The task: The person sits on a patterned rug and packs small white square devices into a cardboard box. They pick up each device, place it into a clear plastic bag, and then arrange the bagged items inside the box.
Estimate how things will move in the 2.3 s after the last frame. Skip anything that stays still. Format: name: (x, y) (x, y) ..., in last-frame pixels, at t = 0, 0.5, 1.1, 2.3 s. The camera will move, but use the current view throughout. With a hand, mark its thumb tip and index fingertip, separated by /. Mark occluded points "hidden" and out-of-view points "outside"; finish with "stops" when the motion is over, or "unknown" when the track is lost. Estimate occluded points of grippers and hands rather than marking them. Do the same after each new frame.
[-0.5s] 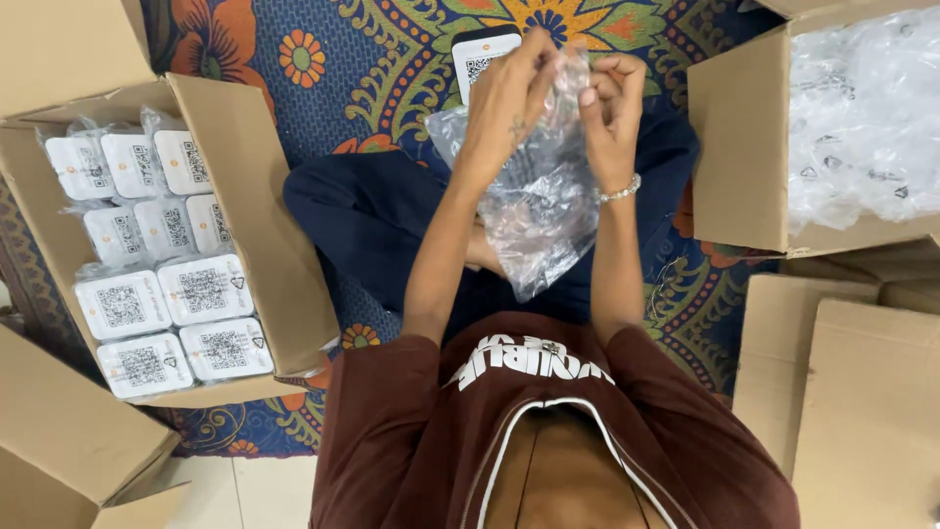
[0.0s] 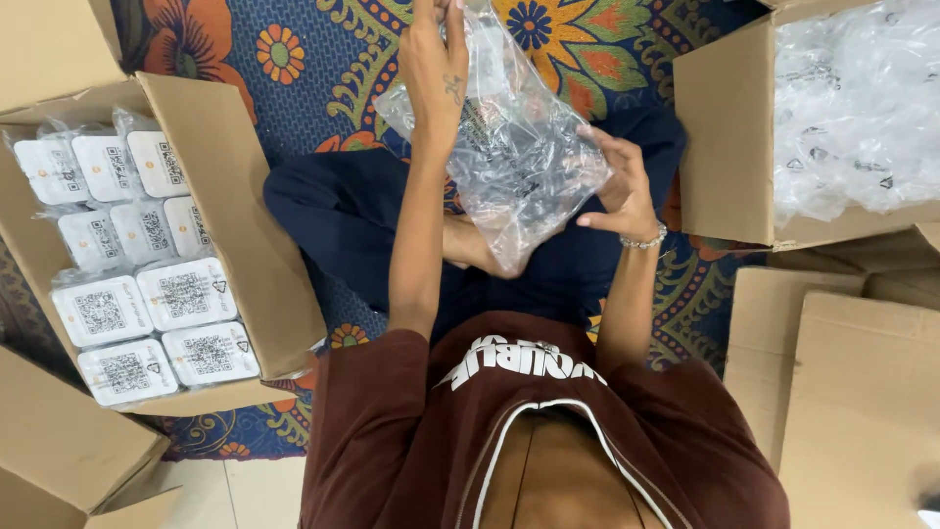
clear plastic bag: (507, 147) (537, 148) (558, 165) (588, 159)
left hand: (456, 2)/outside (441, 32)/(441, 34) (467, 94)/(463, 89) (517, 118)/(516, 87)
right hand: (583, 221)/(610, 136) (630, 142)/(638, 138) (657, 139)/(682, 153) (693, 134)/(708, 131)

